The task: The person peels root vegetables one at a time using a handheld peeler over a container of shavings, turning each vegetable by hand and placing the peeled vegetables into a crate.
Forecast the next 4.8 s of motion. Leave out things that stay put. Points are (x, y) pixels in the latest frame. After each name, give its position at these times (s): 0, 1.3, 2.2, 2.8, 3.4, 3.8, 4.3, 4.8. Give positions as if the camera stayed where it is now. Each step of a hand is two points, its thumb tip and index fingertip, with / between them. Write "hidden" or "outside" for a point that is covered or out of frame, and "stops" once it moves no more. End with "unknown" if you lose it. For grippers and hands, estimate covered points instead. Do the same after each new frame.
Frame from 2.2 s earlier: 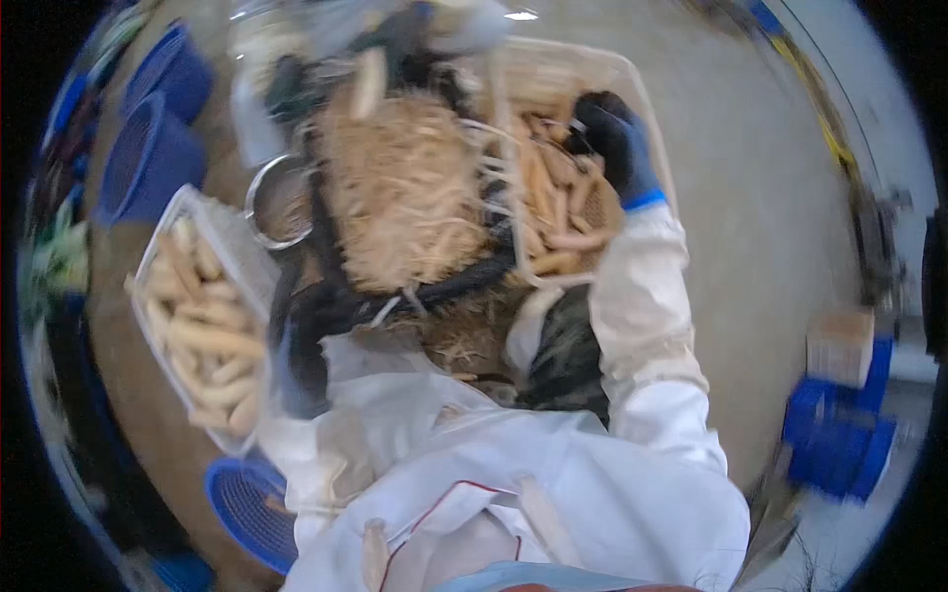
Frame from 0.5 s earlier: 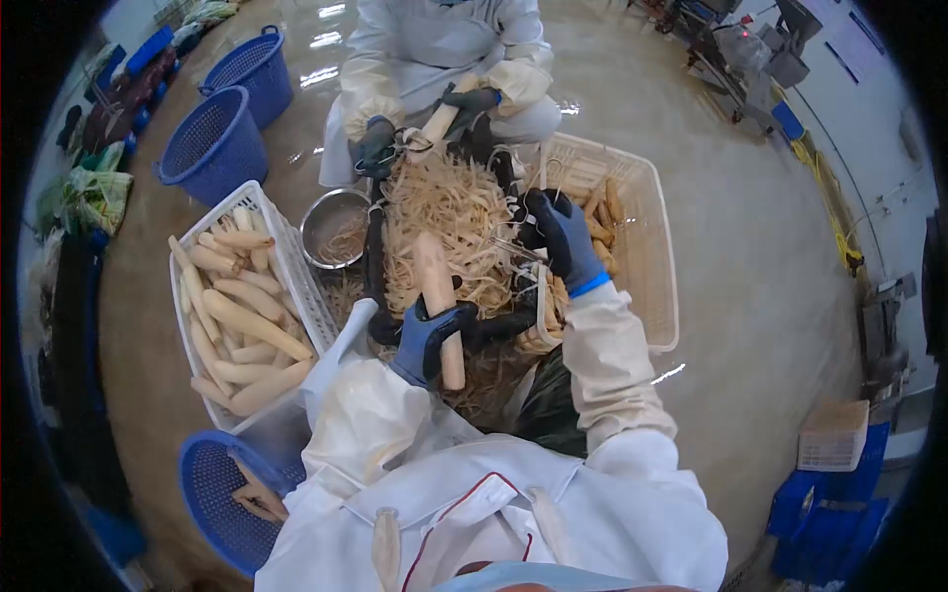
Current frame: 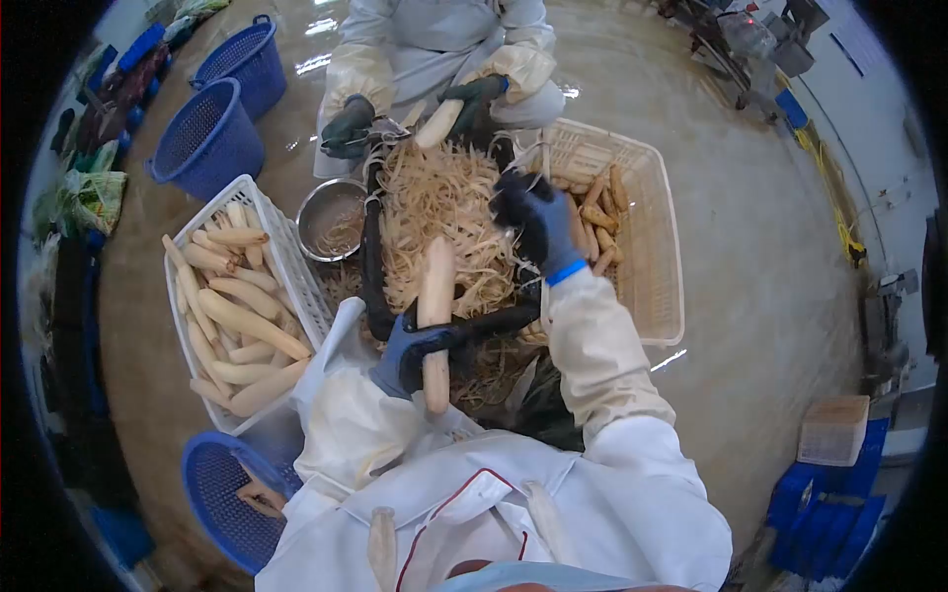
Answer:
long pale root vegetable: (436, 320) (417, 317) (410, 330) (405, 317) (438, 303) (430, 315) stops
metal handheld peeler: (518, 219) (523, 219) (459, 241) (502, 215) (473, 246) (450, 271) (449, 270) (461, 252)
left hand: (459, 335)/(455, 302) (421, 311)/(437, 312) (425, 312)/(439, 301) (427, 315)/(446, 297) (452, 312)/(433, 275) (446, 333)/(446, 304) (444, 333)/(450, 305) (422, 329)/(447, 319)
right hand: (508, 186)/(504, 181) (511, 181)/(512, 188) (437, 257)/(451, 244) (495, 199)/(500, 205) (447, 274)/(451, 265) (442, 270)/(442, 255) (439, 268)/(439, 248) (454, 235)/(452, 231)

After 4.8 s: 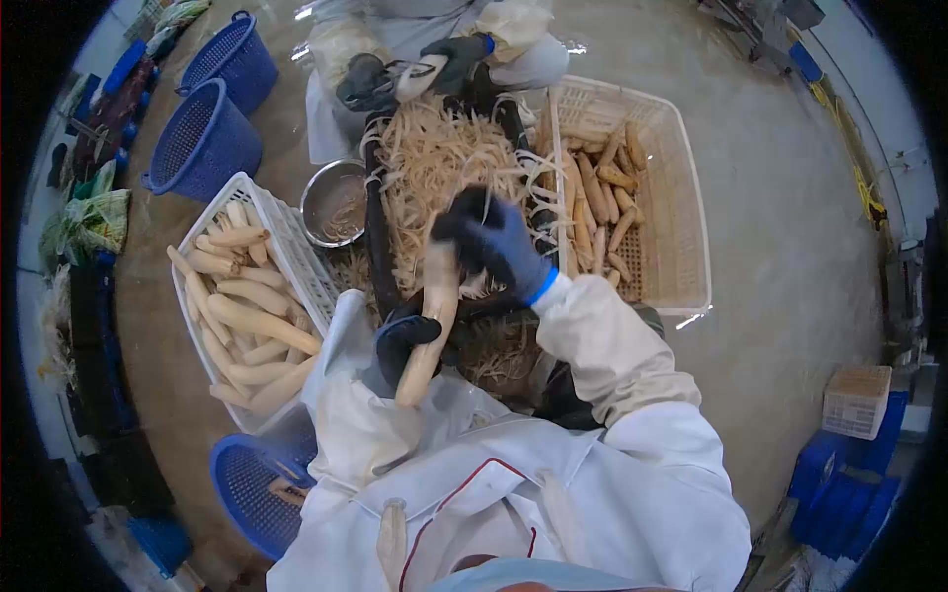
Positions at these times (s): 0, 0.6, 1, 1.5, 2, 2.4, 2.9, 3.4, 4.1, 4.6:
long pale root vegetable: (438, 315) (463, 320) (456, 315) (457, 320) (454, 321) (465, 322) (471, 310) (466, 293) (471, 313) (462, 274)
metal handheld peeler: (462, 237) (522, 167) (468, 213) (521, 172) (532, 168) (543, 170) (533, 192) (534, 209) hidden hidden
left hand: (425, 327)/(453, 310) (481, 360)/(482, 332) (474, 348)/(475, 327) (464, 367)/(478, 331) (464, 377)/(482, 328) (478, 382)/(481, 322) (479, 363)/(456, 300) (449, 335)/(435, 278) (463, 321)/(483, 300) (421, 298)/(394, 254)
right hand: (452, 219)/(451, 214) (511, 145)/(516, 143) (461, 203)/(464, 195) (514, 149)/(509, 152) (528, 149)/(522, 150) (536, 141)/(531, 144) (524, 154)/(526, 158) (533, 156)/(528, 160) (451, 313)/(446, 308) (448, 252)/(424, 251)

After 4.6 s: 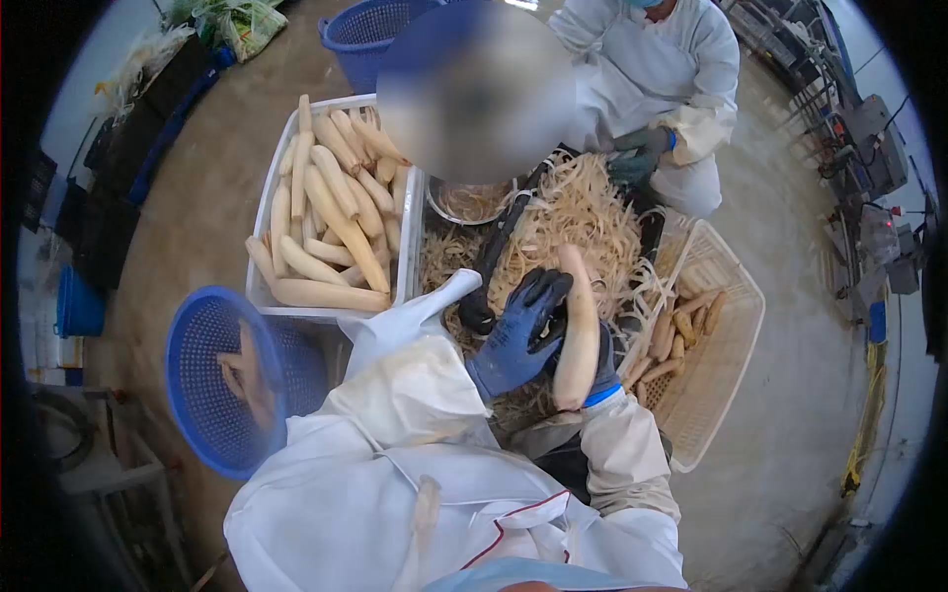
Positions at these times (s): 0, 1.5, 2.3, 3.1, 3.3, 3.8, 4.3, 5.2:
long pale root vegetable: (579, 329) (589, 341) (560, 325) (581, 334) (555, 305) (609, 318) hidden hidden
metal handheld peeler: hidden (668, 288) (661, 293) (669, 296) (693, 299) (706, 289) (674, 302) (634, 258)
left hand: (560, 329)/(569, 282) (567, 401)/(581, 359) (567, 345)/(569, 306) (570, 385)/(588, 328) (560, 339)/(565, 321) (576, 359)/(597, 295) (633, 333)/(643, 304) (607, 296)/(611, 284)
right hand: (581, 305)/(563, 291) (670, 273)/(667, 267) (657, 288)/(656, 275) (677, 277)/(681, 266) (685, 284)/(690, 273) (723, 281)/(720, 267) (714, 276)/(713, 271) (642, 257)/(644, 244)

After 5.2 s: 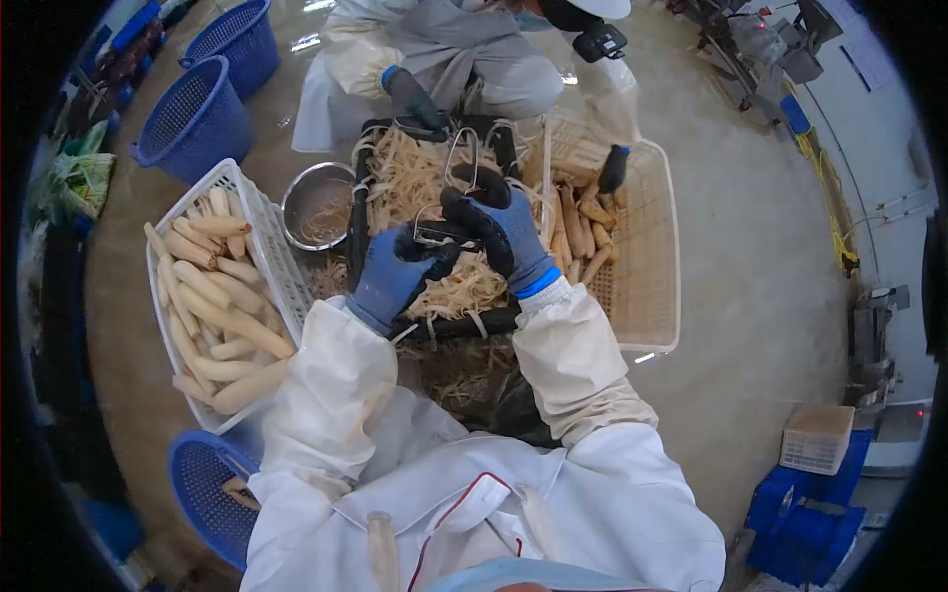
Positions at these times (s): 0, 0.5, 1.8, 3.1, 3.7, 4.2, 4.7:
long pale root vegetable: hidden hidden hidden (372, 284) (397, 273) (409, 267) (438, 253)
metal handheld peeler: (452, 200) (487, 183) (501, 197) (468, 235) (482, 228) (479, 217) (526, 207)
left hand: (447, 253)/(448, 238) (433, 244)/(433, 220) (425, 216)/(421, 206) (454, 242)/(459, 234) (416, 234)/(413, 212) (384, 276)/(369, 252) (445, 274)/(436, 263)
right hand: (453, 197)/(457, 179) (491, 183)/(479, 177) (502, 183)/(495, 184) (484, 201)/(469, 202) (482, 199)/(476, 206) (488, 202)/(480, 198) (527, 190)/(525, 186)

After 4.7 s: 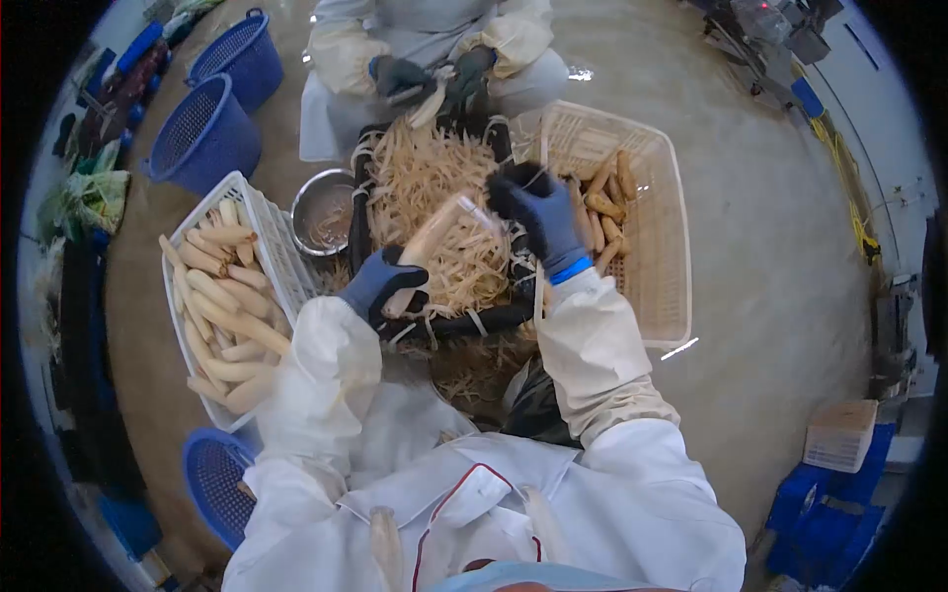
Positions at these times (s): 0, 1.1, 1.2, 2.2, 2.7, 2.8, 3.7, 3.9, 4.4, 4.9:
long pale root vegetable: (419, 252) (421, 245) (406, 245) (409, 249) (421, 260) (427, 262) (417, 261) (437, 261) (448, 260) (445, 254)
metal handheld peeler: (501, 200) (528, 168) (546, 162) (447, 244) (447, 245) (478, 205) (445, 227) (548, 170) (548, 168) (559, 148)
left hand: (427, 272)/(421, 262) (419, 294)/(400, 256) (414, 290)/(405, 258) (412, 289)/(422, 263) (432, 309)/(437, 252) (429, 319)/(440, 267) (426, 323)/(429, 279) (430, 334)/(433, 275) (433, 344)/(433, 278) (435, 329)/(427, 258)
right hand: (500, 183)/(500, 178) (512, 151)/(520, 155) (530, 147)/(529, 152) (447, 233)/(442, 222) (453, 225)/(447, 214) (469, 199)/(466, 190) (452, 226)/(447, 215) (546, 138)/(543, 139) (540, 136)/(540, 136) (550, 139)/(549, 135)

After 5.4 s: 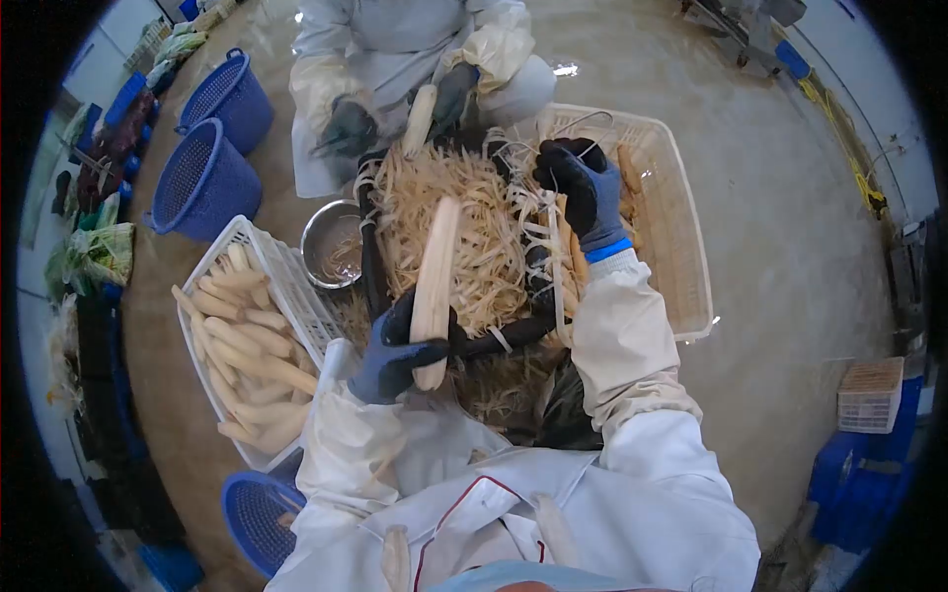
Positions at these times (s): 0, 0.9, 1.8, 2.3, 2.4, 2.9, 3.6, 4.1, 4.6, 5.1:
long pale root vegetable: (434, 290) (410, 291) (417, 272) (427, 284) (426, 284) (418, 293) (193, 348) hidden hidden hidden
metal handheld peeler: (563, 163) (460, 220) (484, 222) (573, 162) (585, 158) (570, 160) (522, 197) (475, 255) (563, 174) hidden
left hand: (445, 353)/(445, 294) (420, 324)/(429, 298) (422, 300)/(429, 286) (414, 302)/(446, 295) (415, 306)/(439, 294) (390, 302)/(435, 293) (211, 334)/(190, 347) (318, 298)/(303, 274) (396, 321)/(385, 295) (478, 369)/(478, 309)
right hand: (558, 151)/(553, 146) (457, 244)/(451, 222) (476, 220)/(488, 214) (561, 145)/(565, 142) (568, 149)/(570, 145) (563, 148)/(559, 144) (516, 182)/(516, 184) (471, 252)/(470, 250) (564, 178)/(554, 175) (533, 212)/(537, 175)

